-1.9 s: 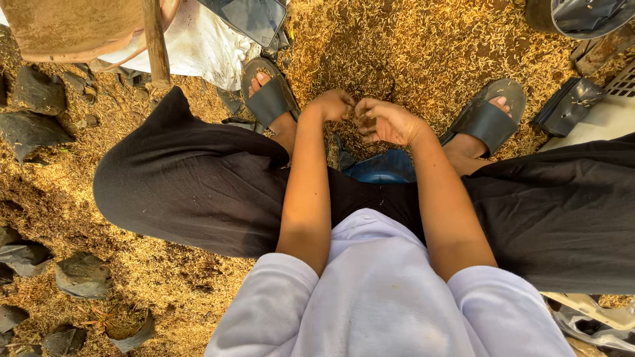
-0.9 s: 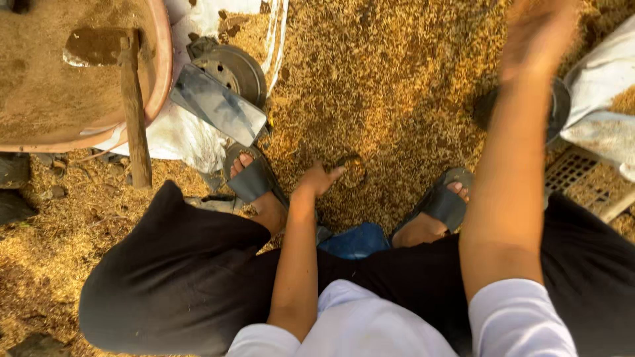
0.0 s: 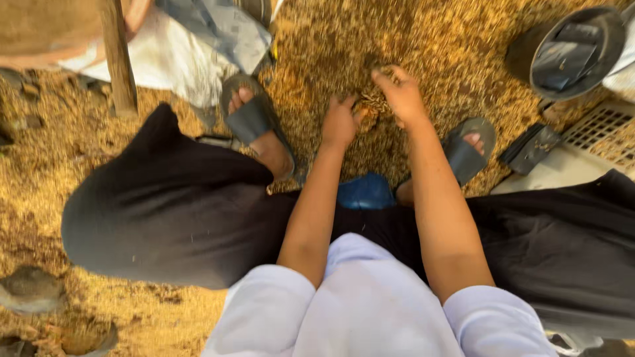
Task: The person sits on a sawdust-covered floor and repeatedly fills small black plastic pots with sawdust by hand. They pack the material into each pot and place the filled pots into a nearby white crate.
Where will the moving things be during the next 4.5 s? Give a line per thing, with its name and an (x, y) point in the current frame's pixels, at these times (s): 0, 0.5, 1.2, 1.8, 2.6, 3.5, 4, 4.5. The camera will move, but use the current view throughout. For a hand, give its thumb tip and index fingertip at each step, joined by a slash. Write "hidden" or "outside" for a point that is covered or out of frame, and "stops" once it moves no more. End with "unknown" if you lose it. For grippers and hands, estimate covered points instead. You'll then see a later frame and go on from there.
black smartphone: (218, 28) (218, 28) (218, 28) (218, 28) (218, 28) (218, 28) (214, 11) (225, 11)
left hand: (361, 113)/(353, 96) (354, 93)/(357, 84) (372, 93)/(372, 88) (359, 92)/(352, 100) (359, 114)/(359, 122) outside outside outside
right hand: (369, 74)/(378, 70) (384, 86)/(389, 80) (351, 143)/(371, 98) (347, 135)/(355, 98) (362, 120)/(359, 112) (370, 121)/(370, 116) stops

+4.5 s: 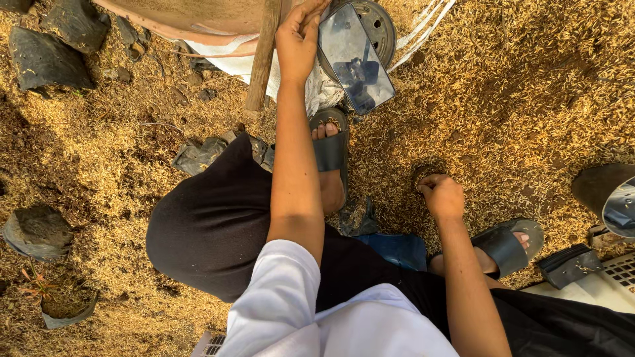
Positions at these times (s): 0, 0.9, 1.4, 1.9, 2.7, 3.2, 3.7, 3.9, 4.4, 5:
black smartphone: (355, 58) (363, 72) (366, 93) (367, 91) (541, 154) (524, 154) (514, 153) (511, 146) (515, 151) (510, 143)
left hand: (319, 16)/outside (320, 26)/(301, 9) (344, 103)/(340, 96) (346, 85)/(347, 78) (555, 156)/(585, 116) (563, 147)/(597, 140) (577, 187)/(603, 123) (548, 139)/(579, 104) (538, 143)/(577, 113) (556, 173)/(574, 102)
right hand: (420, 186)/(421, 183) (420, 184)/(421, 180) (419, 180)/(421, 176) (418, 174)/(420, 170) (602, 223)/(544, 164) (585, 208)/(526, 155) (586, 215)/(521, 162) (562, 205)/(516, 168) (470, 215)/(482, 187) (541, 206)/(495, 170)

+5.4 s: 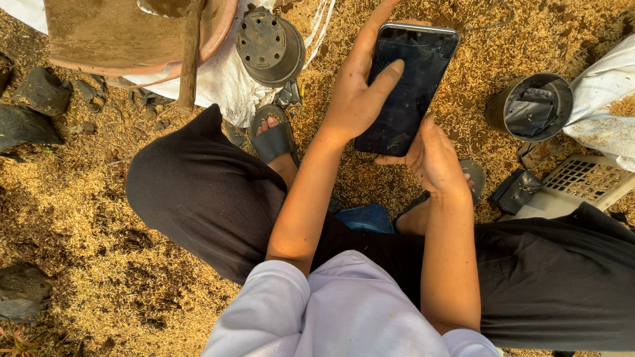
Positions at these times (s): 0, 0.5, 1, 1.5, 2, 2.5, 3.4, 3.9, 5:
black smartphone: (406, 89) (405, 90) (408, 91) (399, 91) (398, 93) (385, 89) outside (613, 191) hidden
small black plastic pot: hidden hidden hidden hidden hidden hidden (374, 152) (374, 152) (359, 150)
left hand: (400, 69)/(387, 13) (387, 64)/(390, 7) (390, 63)/(399, 7) (413, 70)/outside (404, 52)/(395, 11) (297, 46)/outside (306, 26)/(348, 16) (313, 46)/(339, 56) (365, 149)/(356, 131)
right hand: (432, 112)/(397, 106) (433, 110)/(397, 104) (434, 110)/(397, 106) (420, 113)/(392, 102) (421, 115)/(390, 108) (430, 131)/(391, 90) outside outside/(625, 192) (417, 133)/(420, 110)

